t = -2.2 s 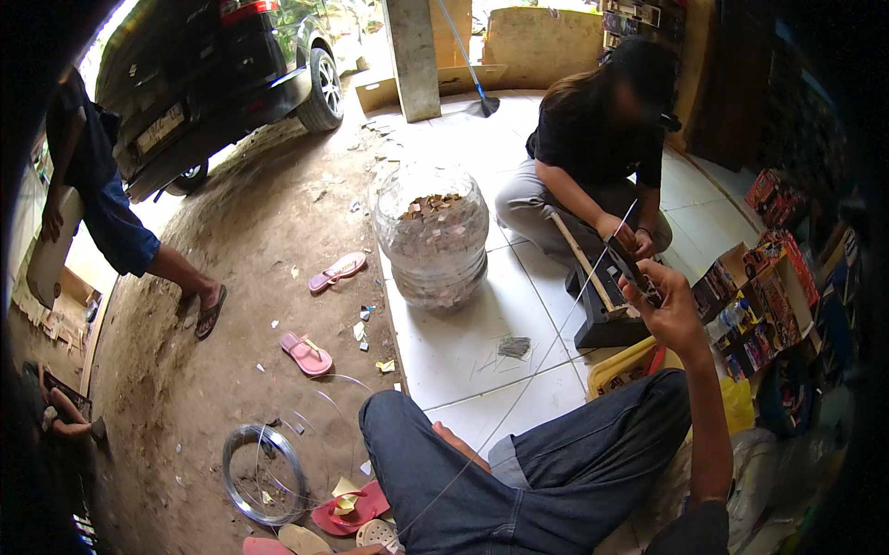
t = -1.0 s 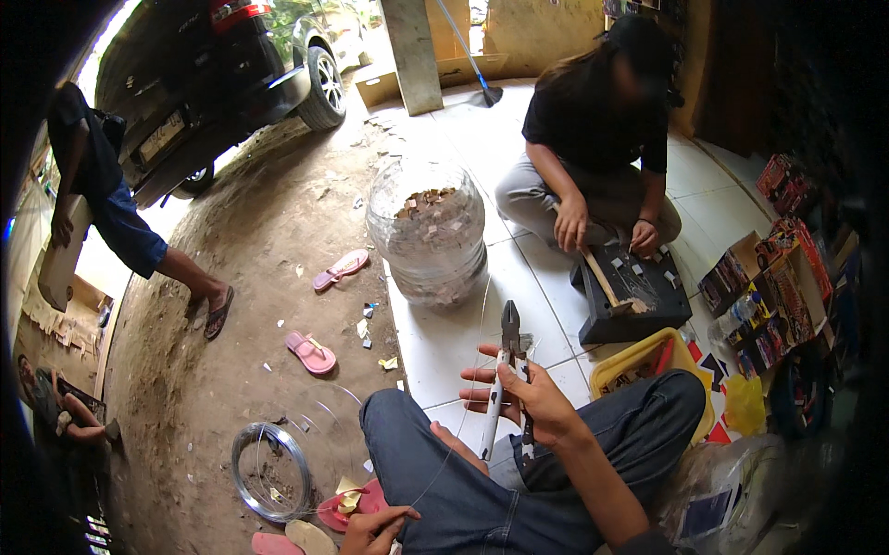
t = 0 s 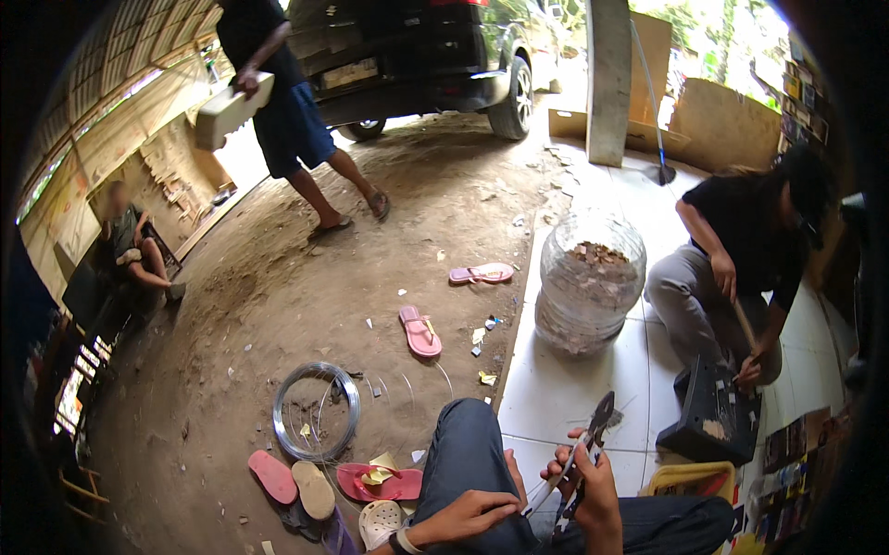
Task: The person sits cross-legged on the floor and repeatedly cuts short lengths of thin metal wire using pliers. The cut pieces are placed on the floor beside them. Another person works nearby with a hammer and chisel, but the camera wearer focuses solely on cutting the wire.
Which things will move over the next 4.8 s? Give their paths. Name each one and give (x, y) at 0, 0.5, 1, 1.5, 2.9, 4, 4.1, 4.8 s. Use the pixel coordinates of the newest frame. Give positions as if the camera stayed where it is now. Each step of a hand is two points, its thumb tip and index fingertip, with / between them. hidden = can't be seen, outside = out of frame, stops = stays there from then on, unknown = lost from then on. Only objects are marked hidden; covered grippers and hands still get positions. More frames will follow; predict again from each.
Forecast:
pliers with white handles: (585, 448) (554, 440) (673, 453) (612, 440) (594, 439) (570, 433) (570, 433) (578, 428)
thin metal wire: (535, 495) (536, 483) (536, 472) (537, 461) (547, 458) (557, 426) stops
left hand: (510, 514)/(517, 509) (500, 488)/(504, 487) (430, 487)/(431, 481) (528, 471)/(539, 464) (530, 472)/(543, 460) (540, 436)/(551, 427) (540, 437)/(551, 428) (548, 441)/(559, 430)
right hand: (584, 442)/(572, 435) (539, 450)/(522, 441) (681, 435)/(671, 426) (601, 444)/(605, 431) (580, 439)/(583, 447) (560, 431)/(559, 437) (560, 431)/(559, 437) (567, 425)/(567, 436)

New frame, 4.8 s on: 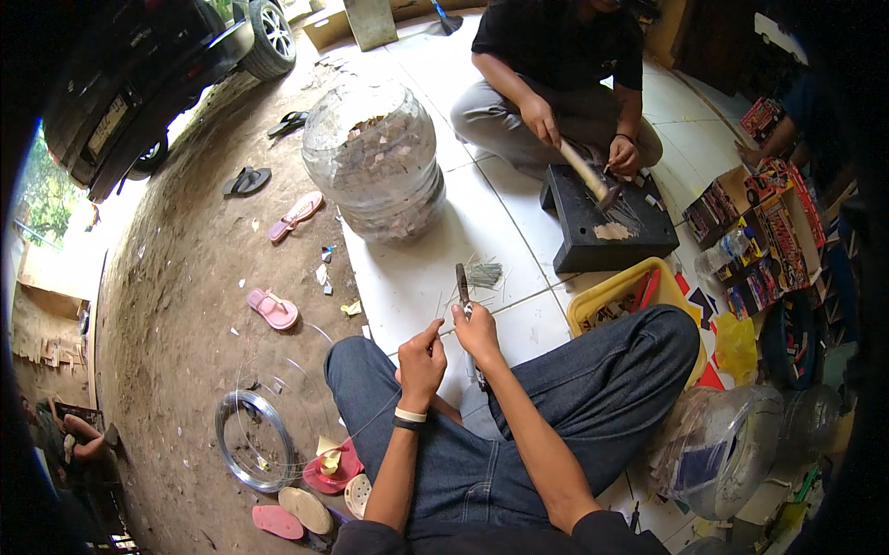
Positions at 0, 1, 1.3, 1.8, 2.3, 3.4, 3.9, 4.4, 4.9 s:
pliers with white handles: (465, 302) (467, 301) (465, 302) (464, 309) (480, 295) (446, 309) (440, 311) (441, 315) (443, 326)
thin metal wire: (443, 316) (442, 317) (439, 319) (438, 318) (422, 318) (429, 309) stops
left hand: (436, 336)/(440, 319) (435, 337)/(439, 320) (432, 337)/(438, 322) (428, 336)/(434, 320) (412, 333)/(418, 321) (419, 324)/(425, 312) stops
right hand: (451, 307)/(461, 316) (447, 309)/(461, 320) (456, 307)/(464, 318) (448, 307)/(451, 324) (463, 293)/(465, 307) (433, 319)/(435, 320) (429, 322)/(437, 309) (432, 329)/(439, 312) (429, 340)/(440, 339)

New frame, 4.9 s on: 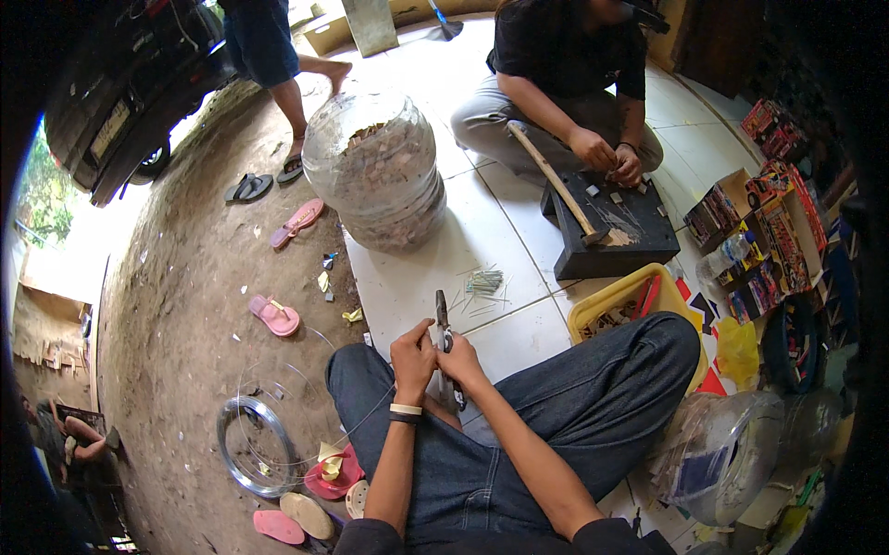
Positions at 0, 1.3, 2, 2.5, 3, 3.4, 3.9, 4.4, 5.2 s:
pliers with white handles: (444, 333) (445, 327) (444, 326) (446, 326) (448, 321) (448, 325) (457, 319) (441, 328) (440, 331)
right hand: (430, 347)/(441, 346) (434, 344)/(440, 348) (437, 336)/(442, 342) (434, 341)/(448, 349) (440, 335)/(454, 344) (436, 335)/(442, 346) (445, 330)/(452, 334) (437, 341)/(443, 339) (432, 346)/(443, 348)

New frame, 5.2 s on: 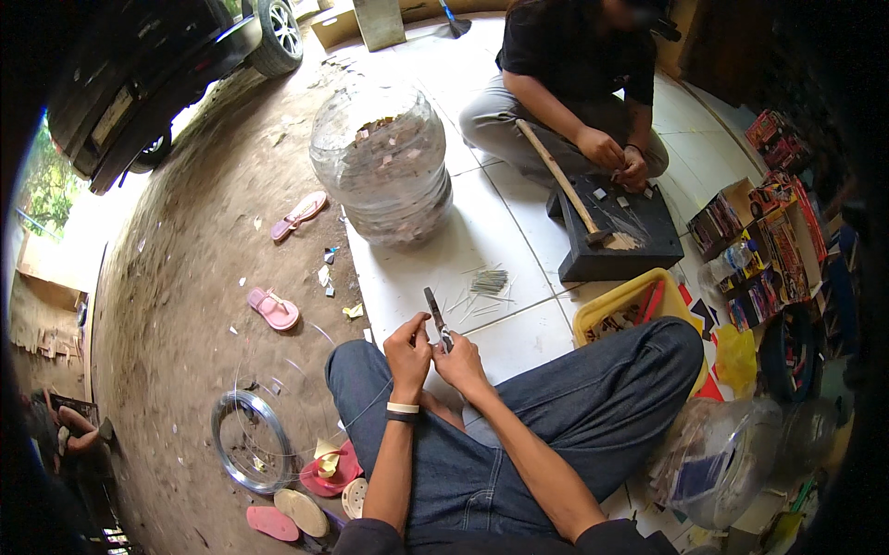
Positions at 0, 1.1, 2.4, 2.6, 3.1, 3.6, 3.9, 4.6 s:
pliers with white handles: (442, 329) (447, 325) (443, 327) (443, 329) (440, 329) (445, 328) (459, 323) (444, 324)
right hand: (434, 344)/(445, 347) (438, 333)/(448, 333) (435, 350)/(445, 345) (433, 348)/(445, 345) (434, 341)/(443, 344) (431, 353)/(444, 347) (448, 332)/(454, 336) (437, 336)/(445, 335)

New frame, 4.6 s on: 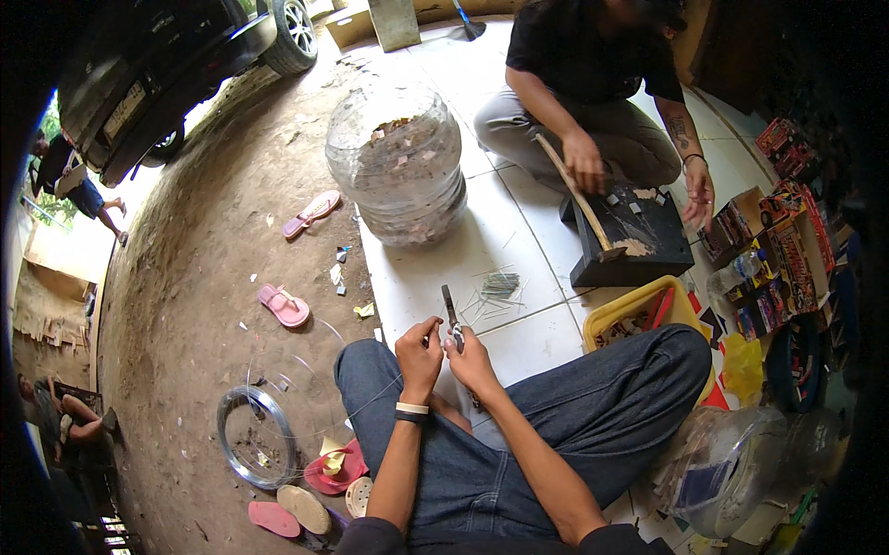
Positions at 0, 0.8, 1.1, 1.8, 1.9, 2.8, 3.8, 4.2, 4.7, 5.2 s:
right hand: (447, 338)/(455, 337) (444, 345)/(451, 339) (441, 351)/(448, 341) (441, 358)/(451, 354) (445, 351)/(456, 349) (445, 348)/(451, 338) (440, 354)/(445, 336) (444, 350)/(451, 337) (441, 353)/(446, 344) (436, 361)/(446, 358)

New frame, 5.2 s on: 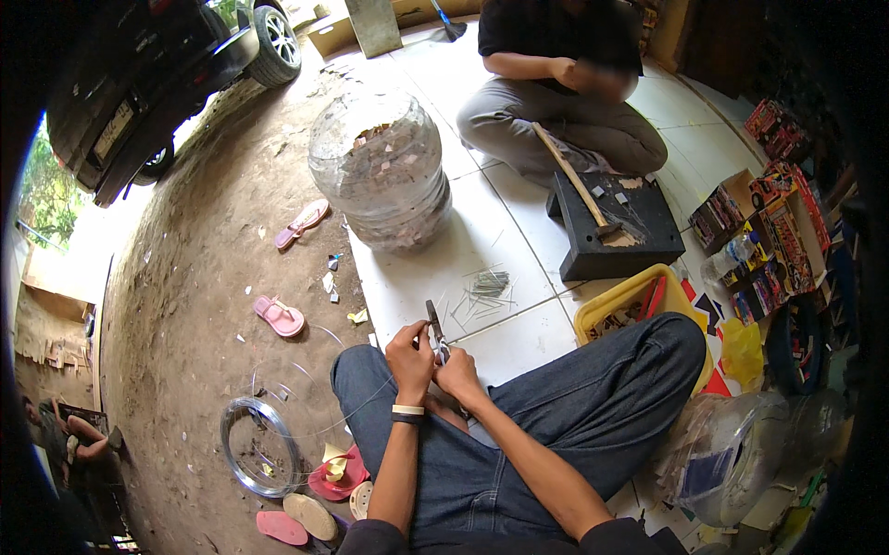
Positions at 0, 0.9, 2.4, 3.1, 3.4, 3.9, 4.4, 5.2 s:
pliers with white handles: (439, 339) (459, 326) (440, 336) (446, 336) (451, 332) (455, 328) (433, 339) (436, 341)
right hand: (431, 363)/(441, 359) (445, 341)/(451, 334) (433, 350)/(441, 351) (431, 359)/(444, 357) (438, 342)/(443, 343) (442, 339)/(447, 334) (431, 356)/(436, 340) (430, 361)/(439, 349)

